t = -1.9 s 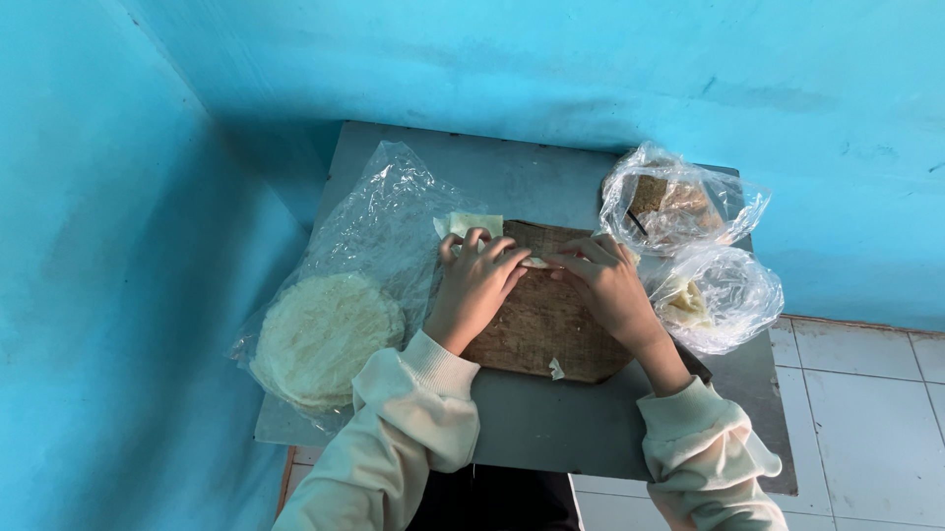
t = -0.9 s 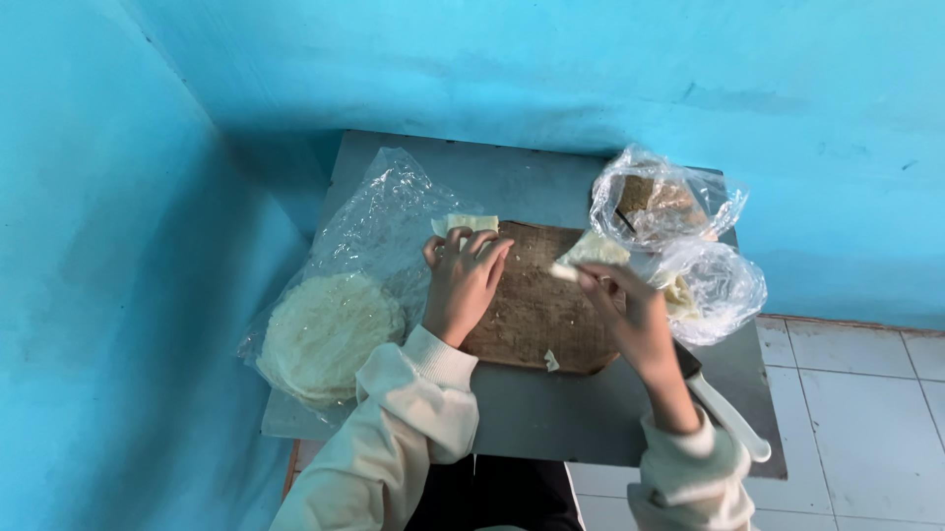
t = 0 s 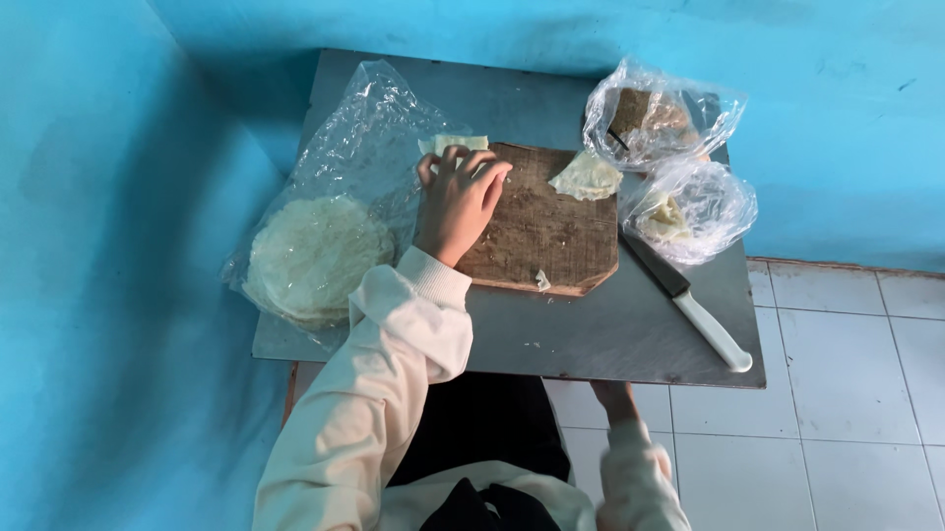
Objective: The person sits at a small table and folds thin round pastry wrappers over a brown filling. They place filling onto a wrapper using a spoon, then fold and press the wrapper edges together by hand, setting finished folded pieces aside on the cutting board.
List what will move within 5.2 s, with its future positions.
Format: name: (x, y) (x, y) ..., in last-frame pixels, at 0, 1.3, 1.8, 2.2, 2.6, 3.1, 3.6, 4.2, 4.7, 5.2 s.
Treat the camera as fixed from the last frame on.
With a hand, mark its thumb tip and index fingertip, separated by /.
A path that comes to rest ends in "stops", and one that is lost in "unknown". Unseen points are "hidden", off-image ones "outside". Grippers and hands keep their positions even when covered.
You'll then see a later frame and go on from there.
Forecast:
thin translucent wrapper wedge: hidden hidden hidden hidden hidden (583, 184) (544, 230) (523, 229) stops
pale wrapper wedge: (586, 177) (586, 177) (586, 177) (584, 172) (588, 174) (585, 182) (545, 228) (523, 223) stops
left hand: (503, 173)/(508, 161) (517, 102)/(525, 92) (570, 162)/(579, 146) (572, 182)/(569, 168) (561, 170)/(573, 161) (582, 176)/(576, 155) (529, 222)/(520, 209) (486, 233)/(499, 227) (492, 234)/(499, 211) (491, 241)/(501, 217)

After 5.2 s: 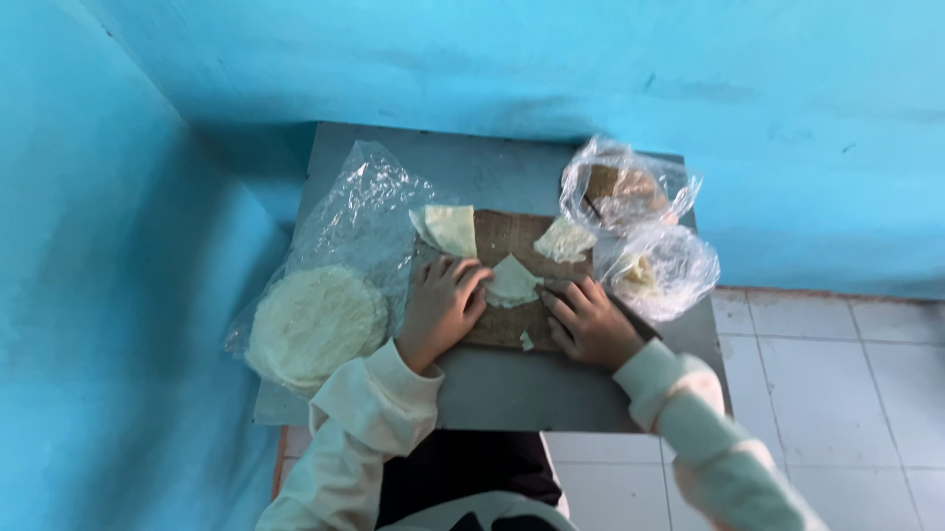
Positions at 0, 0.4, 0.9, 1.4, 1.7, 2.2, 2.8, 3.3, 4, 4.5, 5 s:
pale wrapper wedge: (511, 282) (513, 281) (512, 277) (513, 268) (535, 258) (561, 238) stops
left hand: (480, 292)/(488, 270) (489, 289)/(489, 279) (481, 291)/(485, 284) (496, 285)/(493, 268) (495, 287)/(492, 264) (491, 293)/(504, 274) (487, 277)/(494, 264) (485, 275)/(493, 262) (486, 274)/(492, 263) (484, 279)/(492, 266) (487, 286)/(497, 271)
right hand: (554, 322)/(545, 293) (553, 282)/(551, 262) (551, 293)/(549, 276) (534, 288)/(536, 274) (556, 268)/(562, 257) (581, 261)/(580, 251) (686, 272)/(670, 262) (656, 253)/(642, 274) (679, 249)/(648, 256) (540, 280)/(522, 260) (521, 288)/(512, 255)

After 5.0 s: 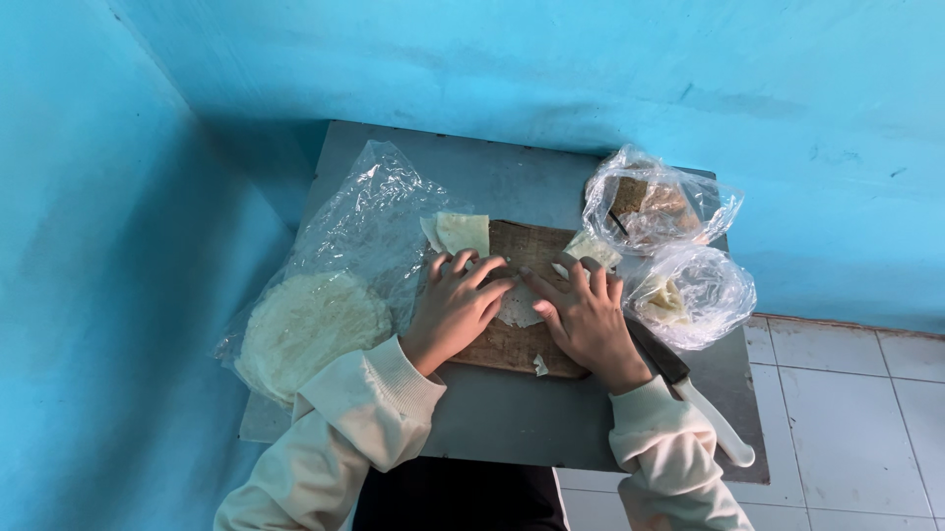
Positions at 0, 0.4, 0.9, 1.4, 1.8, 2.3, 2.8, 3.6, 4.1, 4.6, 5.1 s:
left hand: (498, 301)/(509, 285) (500, 302)/(510, 284) (502, 299)/(510, 284) (500, 296)/(506, 285) (498, 298)/(508, 284) (500, 299)/(508, 286) (501, 302)/(511, 286) (541, 321)/(557, 303) (536, 306)/(557, 309) (541, 314)/(554, 309) (544, 339)/(542, 308)
right hand: (534, 305)/(526, 269) (559, 289)/(550, 257) (735, 271)/(689, 279) (712, 263)/(677, 290) (605, 293)/(588, 273) (569, 310)/(569, 268) (573, 329)/(561, 305) (584, 327)/(580, 319) (617, 295)/(589, 294) (589, 310)/(574, 277) (576, 324)/(563, 288)

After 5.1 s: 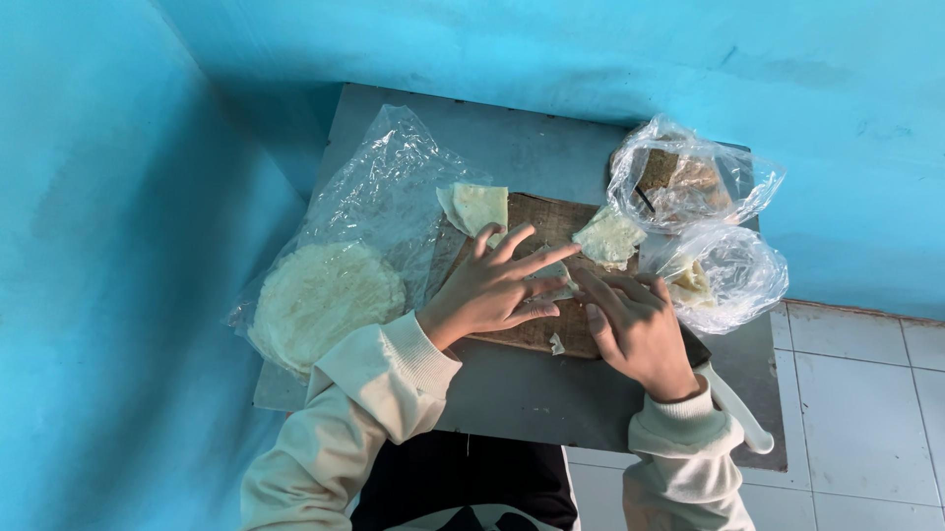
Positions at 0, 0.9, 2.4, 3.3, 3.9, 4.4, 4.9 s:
small black spoon: (645, 199) (645, 199) (645, 199) (652, 179) (656, 170) (661, 179) (667, 187)
left hand: (558, 317)/(557, 286) (518, 278)/(513, 272) (518, 272)/(516, 279) (507, 275)/(504, 268) (515, 288)/(506, 272) stops
right hand: (592, 303)/(580, 266) (586, 300)/(566, 274) (507, 334)/(521, 285) (646, 201)/(719, 153) (669, 186)/(705, 129) (652, 194)/(707, 128) (690, 197)/(775, 150)

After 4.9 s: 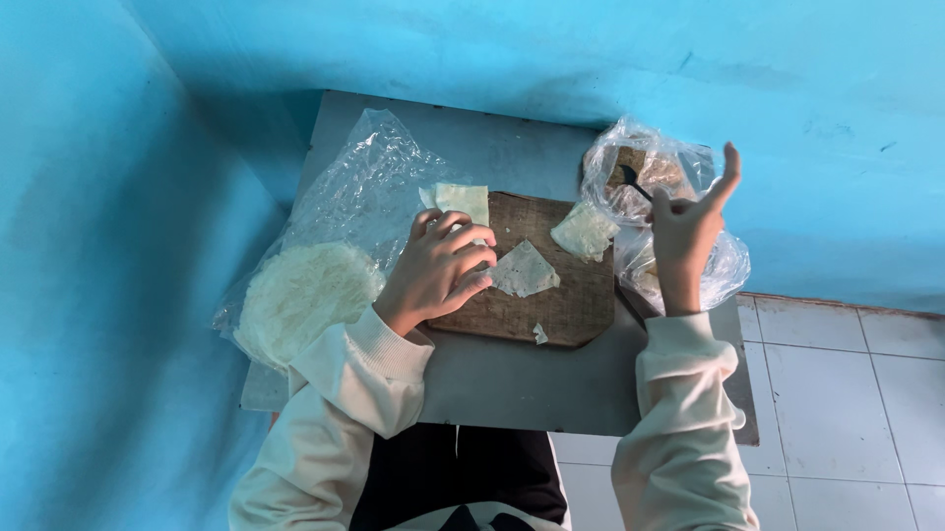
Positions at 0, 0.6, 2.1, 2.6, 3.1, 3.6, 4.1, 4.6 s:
small black spoon: (638, 186) (552, 266) (548, 279) (549, 278) (555, 251) (531, 274) (549, 261) (639, 189)
left hand: (497, 280)/(486, 268) (502, 269)/(493, 265) (497, 278)/(491, 273) (496, 278)/(490, 273) (503, 276)/(499, 267) (618, 424)/(653, 458) (629, 397)/(655, 426) (501, 242)/(504, 221)
right hand: (659, 194)/(734, 148) (591, 275)/(639, 215) (598, 307)/(589, 271) (606, 308)/(592, 271) (595, 278)/(616, 237) (576, 289)/(612, 251) (599, 280)/(634, 245) (659, 199)/(677, 201)

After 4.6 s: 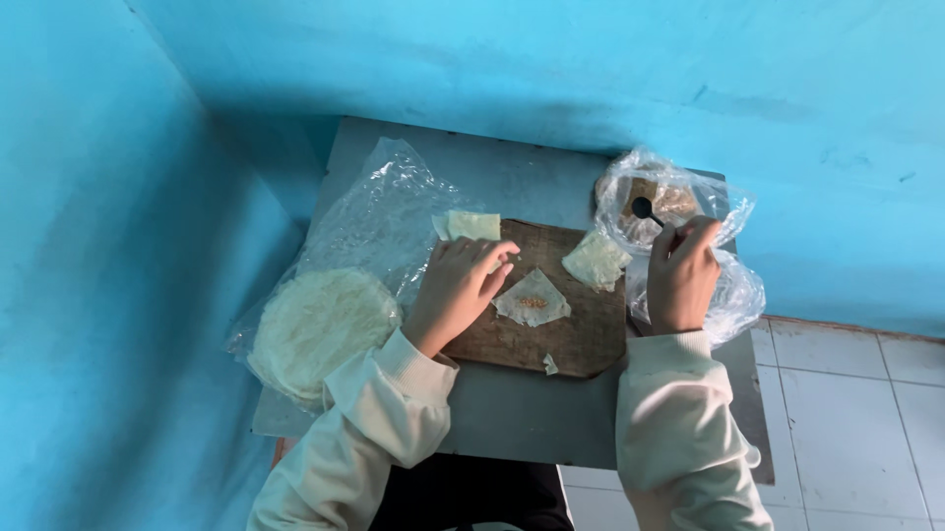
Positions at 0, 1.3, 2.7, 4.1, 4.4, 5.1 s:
small black spoon: (651, 215) (672, 229) (562, 300) (633, 217) stops
left hand: (511, 267)/(515, 246) (507, 281)/(510, 270) (506, 288)/(508, 278) (494, 308)/(487, 296) (493, 301)/(487, 297) (490, 294)/(497, 295)
right hand: (671, 225)/(690, 227) (705, 244)/(738, 259) (602, 318)/(625, 332) (620, 248)/(644, 237) (576, 313)/(580, 300) (560, 307)/(569, 299)

